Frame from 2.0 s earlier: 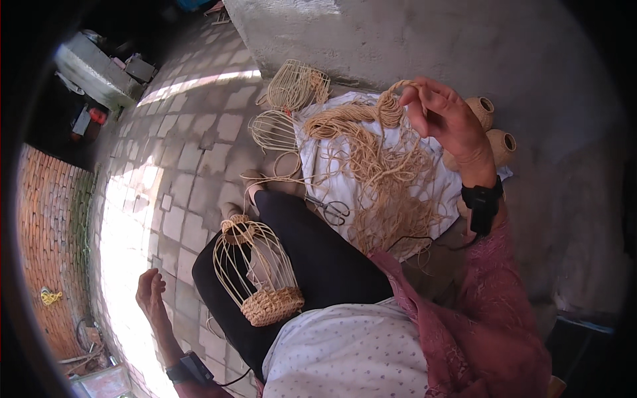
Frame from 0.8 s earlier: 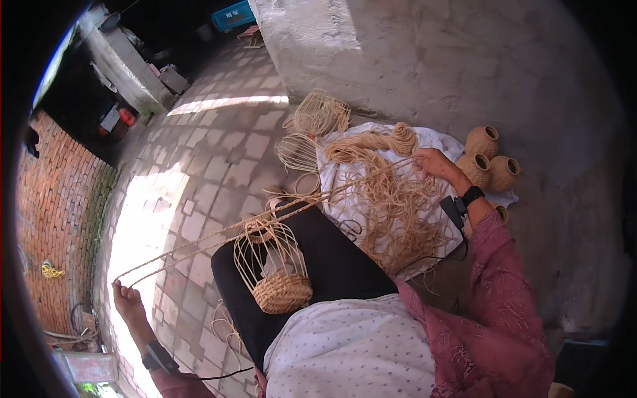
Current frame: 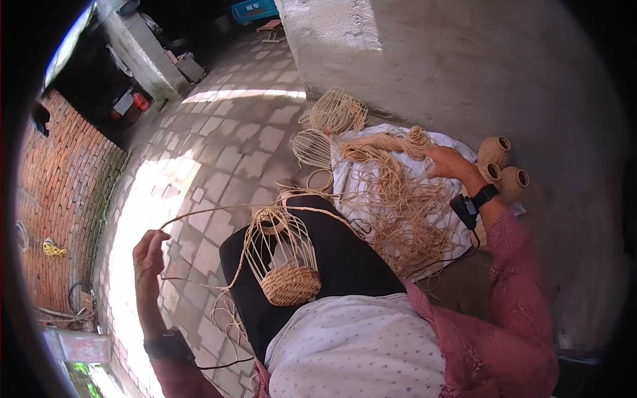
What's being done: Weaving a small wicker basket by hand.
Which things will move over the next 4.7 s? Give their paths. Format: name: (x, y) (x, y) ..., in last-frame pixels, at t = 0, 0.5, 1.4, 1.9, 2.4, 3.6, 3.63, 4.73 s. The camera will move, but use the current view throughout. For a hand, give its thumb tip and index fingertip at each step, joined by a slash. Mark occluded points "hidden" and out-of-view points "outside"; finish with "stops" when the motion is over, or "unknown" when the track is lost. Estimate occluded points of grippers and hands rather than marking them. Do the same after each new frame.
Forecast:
long twisted straw cord: (261, 206) (300, 214) (310, 242) (347, 235) (302, 244) (322, 259) (323, 258) (293, 250)
left hand: (159, 241)/(167, 244) (207, 258)/(212, 264) (248, 262)/(252, 267) (289, 256)/(288, 256) (275, 243)/(276, 236) (305, 265)/(315, 248) (305, 265)/(314, 249) (288, 268)/(288, 246)
right hand: (425, 175)/(420, 154) (415, 171)/(418, 178) (386, 210)/(386, 213) (306, 265)/(304, 255) (305, 234)/(305, 241) (333, 260)/(335, 259) (332, 260)/(335, 259) (298, 255)/(300, 248)

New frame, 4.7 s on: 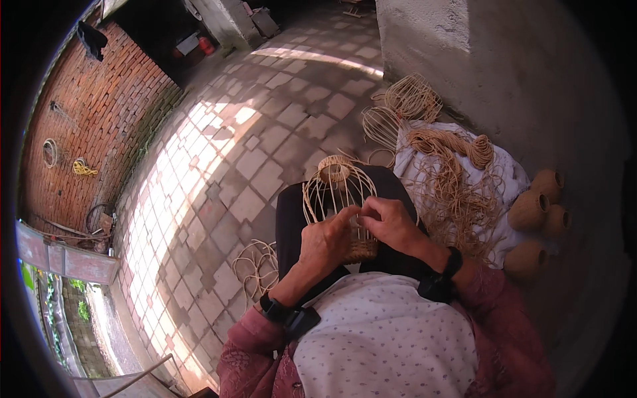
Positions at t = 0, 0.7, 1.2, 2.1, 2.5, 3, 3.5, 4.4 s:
long twisted straw cord: (358, 214) (333, 221) (353, 220) (340, 217) (342, 223) (343, 217) (339, 215) (335, 185)
left hand: (347, 231)/(356, 209) (311, 229)/(308, 214) (334, 230)/(341, 205) (324, 233)/(322, 218) (328, 233)/(329, 217) (338, 230)/(338, 215) (335, 226)/(340, 210) (344, 231)/(349, 216)
right hand: (362, 220)/(366, 214) (354, 205)/(356, 201) (363, 222)/(366, 218) (354, 210)/(353, 202) (355, 227)/(355, 225) (362, 225)/(355, 221) (356, 225)/(346, 222) (349, 191)/(356, 191)

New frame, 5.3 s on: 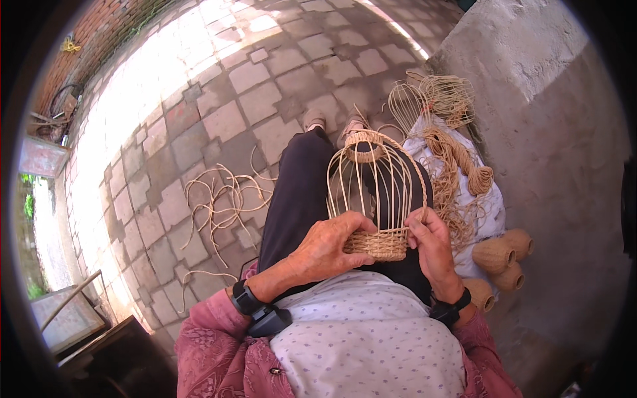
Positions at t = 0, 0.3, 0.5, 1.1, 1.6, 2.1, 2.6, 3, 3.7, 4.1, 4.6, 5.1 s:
partly woven wicker basket: (371, 201) (370, 201) (370, 199) (369, 202) (370, 201) (370, 203) (363, 207) (370, 208) (369, 212) stops
long twisted straw cord: (416, 167) (416, 167) (416, 168) (420, 173) (408, 187) (421, 176) (372, 196) (378, 203) (412, 231) (397, 228) (405, 212) (397, 170)
left hand: (369, 262)/(369, 231) (345, 235)/(372, 230) (348, 236)/(372, 225) (368, 233)/(358, 233) (362, 237)/(351, 237) (361, 233)/(350, 235) (350, 230)/(340, 232) (340, 208)/(342, 203) (342, 217)/(346, 213) (344, 223)/(349, 223) (354, 224)/(351, 224) (365, 227)/(358, 224)
right hand: (414, 221)/(411, 224) (412, 221)/(411, 225) (411, 222)/(411, 225) (400, 234)/(403, 237) (390, 217)/(399, 223) (397, 205)/(402, 203) (387, 217)/(392, 206) (395, 226)/(398, 228) (439, 243)/(441, 240) (404, 246)/(411, 248) (421, 208)/(403, 204) (377, 193)/(377, 188)

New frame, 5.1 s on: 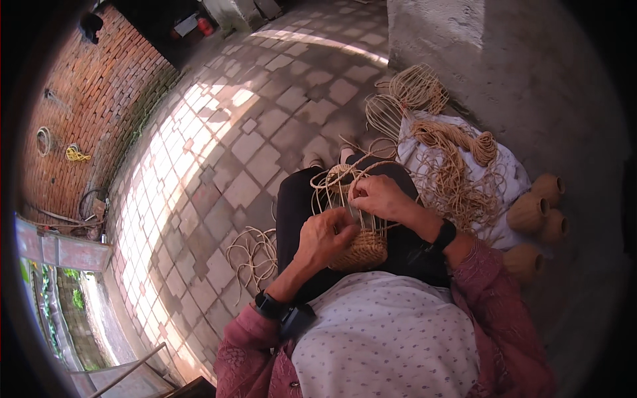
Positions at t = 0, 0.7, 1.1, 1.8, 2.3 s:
long twisted straw cord: (363, 173) (394, 203) (355, 170) (404, 214) (406, 216)
left hand: (352, 230)/(346, 229) (358, 215)/(360, 209) (346, 215)/(348, 211) (326, 221)/(324, 219) (347, 210)/(351, 205)
right hand: (354, 198)/(354, 195) (404, 195)/(405, 196) (361, 188)/(361, 185) (430, 195)/(428, 186) (426, 171)/(429, 159)

